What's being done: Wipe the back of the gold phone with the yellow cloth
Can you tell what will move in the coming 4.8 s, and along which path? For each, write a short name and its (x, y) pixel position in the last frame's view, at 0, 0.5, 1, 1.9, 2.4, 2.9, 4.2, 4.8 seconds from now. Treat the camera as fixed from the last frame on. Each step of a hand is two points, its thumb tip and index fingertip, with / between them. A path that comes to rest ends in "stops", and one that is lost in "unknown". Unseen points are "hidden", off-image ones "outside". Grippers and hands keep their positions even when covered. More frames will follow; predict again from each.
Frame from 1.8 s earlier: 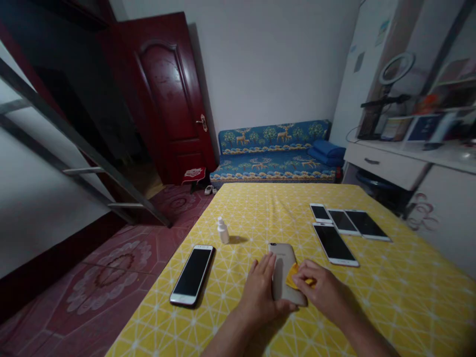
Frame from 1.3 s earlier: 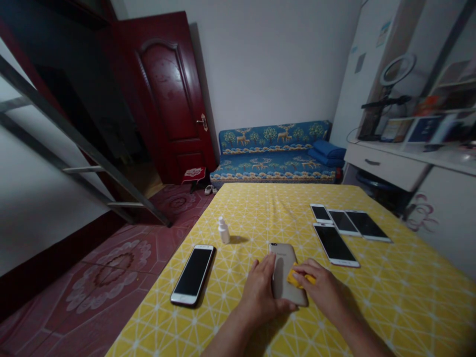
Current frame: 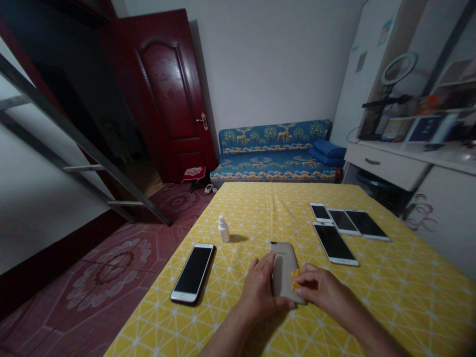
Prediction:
yellow cloth: (296, 280) (293, 270) (292, 263) (288, 247) (288, 242) (286, 244) (291, 264) (291, 273)
right hand: (298, 289)/(294, 293) (294, 275)/(291, 276) (293, 264)/(290, 265) (287, 247)/(286, 249) (287, 242)/(286, 244) (289, 244)/(285, 243) (293, 269)/(287, 271) (293, 280)/(288, 284)

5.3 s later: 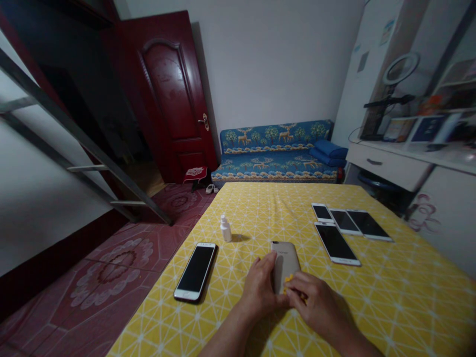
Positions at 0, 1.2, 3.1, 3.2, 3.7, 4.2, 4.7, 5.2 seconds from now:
yellow cloth: (290, 283) (297, 290) (286, 280) (286, 281) (285, 282) (282, 272) (278, 261) (276, 255)
left hand: (294, 303)/(277, 254) (303, 310)/(299, 281) (293, 299)/(286, 282) (292, 295)/(285, 280) (280, 295)/(286, 281) (279, 278)/(281, 269) (277, 264)/(274, 258) (274, 256)/(271, 253)
right hand: (289, 288)/(289, 300) (305, 273)/(296, 262) (298, 279)/(289, 265) stops

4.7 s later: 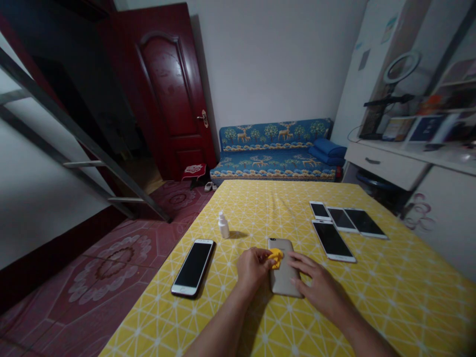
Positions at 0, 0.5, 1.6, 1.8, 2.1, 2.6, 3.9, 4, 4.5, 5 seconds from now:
yellow cloth: (275, 258) (273, 252) (272, 237) (274, 236) (287, 244) (287, 245) (286, 261) (287, 264) (294, 280) (289, 267)
left hand: (274, 261)/(271, 255) (272, 253)/(268, 250) (269, 237)/(267, 239) (271, 238)/(273, 241) (283, 246)/(288, 248) (284, 250)/(289, 250) (284, 272)/(287, 272) (284, 274)/(287, 274) (289, 291)/(293, 284) (286, 273)/(288, 269)
right hand: (295, 277)/(286, 262) (296, 278)/(287, 264) (294, 277)/(286, 264) (295, 278)/(286, 264) (294, 277)/(286, 262) (294, 277)/(286, 263) (296, 299)/(288, 253) stops

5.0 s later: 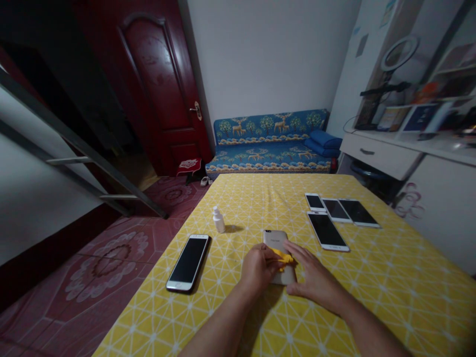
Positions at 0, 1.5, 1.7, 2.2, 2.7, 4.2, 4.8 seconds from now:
yellow cloth: (284, 258) (277, 251) (274, 249) (276, 251) (281, 256) (280, 255) (273, 237)
left hand: (281, 264)/(283, 260) (273, 257)/(278, 253) (270, 253)/(275, 251) (272, 258)/(279, 256) (275, 263)/(283, 259) (274, 261)/(280, 258) (270, 238)/(273, 236)

